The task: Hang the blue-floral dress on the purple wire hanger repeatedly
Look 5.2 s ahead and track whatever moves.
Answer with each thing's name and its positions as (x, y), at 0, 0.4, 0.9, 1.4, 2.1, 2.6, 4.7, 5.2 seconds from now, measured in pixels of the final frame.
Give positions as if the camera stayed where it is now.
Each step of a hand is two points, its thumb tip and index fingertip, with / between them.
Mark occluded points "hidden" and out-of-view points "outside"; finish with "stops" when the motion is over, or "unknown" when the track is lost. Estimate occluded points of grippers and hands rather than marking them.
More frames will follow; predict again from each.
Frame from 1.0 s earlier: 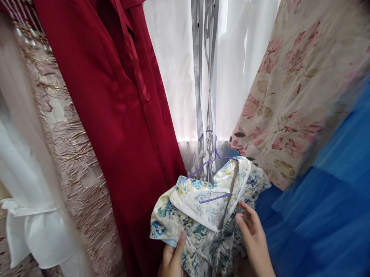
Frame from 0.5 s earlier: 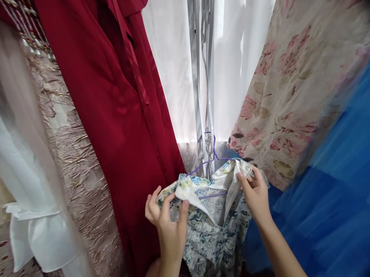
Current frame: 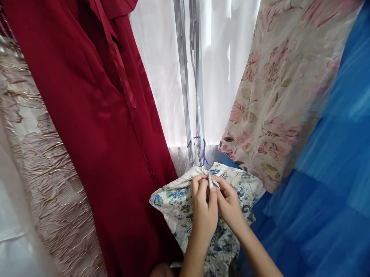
blue-floral dress: (202, 215) (208, 219) (205, 219) (207, 224) (209, 240) (214, 240) hidden outside
left hand: (210, 187)/(213, 184) (192, 236)/(195, 234) (203, 251)/(207, 253) unknown
right hand: (214, 186)/(209, 175) (216, 235)/(216, 231) (210, 234)/(210, 238) (210, 235)/(214, 250) (210, 192)/(211, 202) (204, 200)/(209, 209) unknown

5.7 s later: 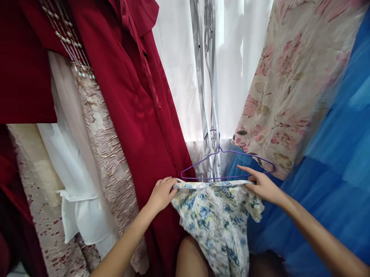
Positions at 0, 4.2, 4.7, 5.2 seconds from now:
blue-floral dress: (217, 219) (208, 219) (211, 212) (214, 208)
left hand: (176, 188)/(180, 186) (206, 239)/(199, 229) (218, 239)/(214, 231) (224, 242)/(222, 236)
right hand: (247, 183)/(238, 167) (221, 224)/(225, 233) (219, 234)/(224, 248) (215, 167)/(213, 175)

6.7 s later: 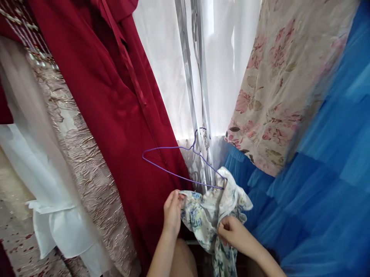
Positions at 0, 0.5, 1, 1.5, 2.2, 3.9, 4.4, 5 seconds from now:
blue-floral dress: (213, 215) (220, 238) (258, 247) (211, 218) (194, 218) hidden (205, 229) (209, 209)
purple wire hanger: (188, 163) (188, 163) (188, 163) (188, 163) (188, 163) hidden (208, 190) (213, 152)
right hand: (216, 226)/(222, 236) (221, 251)/(218, 243) (265, 223)/(268, 225) (222, 156)/(219, 156) (213, 164)/(213, 168) (234, 212)/(228, 209) (268, 201)/(261, 197) (267, 169)/(264, 164)

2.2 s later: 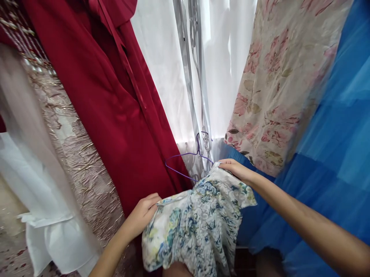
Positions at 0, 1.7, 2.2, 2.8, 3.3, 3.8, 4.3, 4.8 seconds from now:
blue-floral dress: (199, 223) hidden (210, 233) (215, 213) (215, 222) (208, 217) (207, 217) (221, 214)
purple wire hanger: (195, 163) hidden (211, 194) (215, 155) (215, 167) (214, 164) stops
right hand: (216, 167)/(216, 171) (241, 215)/(233, 212) (271, 202)/(263, 199) (269, 170)/(264, 166) (265, 192)/(278, 174) (223, 229)/(220, 230) (214, 233)/(218, 242) (221, 243)/(226, 259)

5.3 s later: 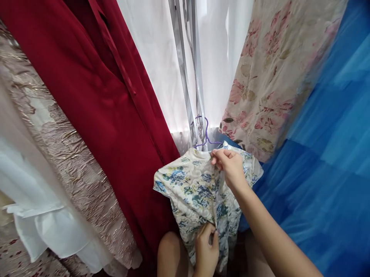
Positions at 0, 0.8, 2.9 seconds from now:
blue-floral dress: (205, 200) (212, 196) (232, 222)
left hand: (214, 232)/(217, 240) (193, 152)/(195, 153) (194, 220)/(194, 221)
right hand: (213, 152)/(211, 158) (210, 173)/(213, 180) (238, 175)/(241, 182)

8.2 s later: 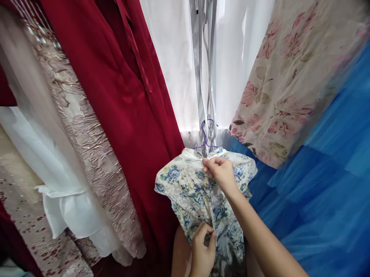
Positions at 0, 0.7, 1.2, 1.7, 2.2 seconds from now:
blue-floral dress: (207, 202) (208, 198) (203, 188) (222, 219) (247, 231)
left hand: (212, 232)/(213, 239) (207, 161)/(209, 163) (152, 172)/(155, 172) (244, 242)/(249, 238) (221, 236)/(218, 223)
right hand: (203, 158)/(206, 169) (208, 163)/(209, 170) (210, 202)/(214, 207) (221, 210)/(219, 216) (254, 200)/(258, 206)

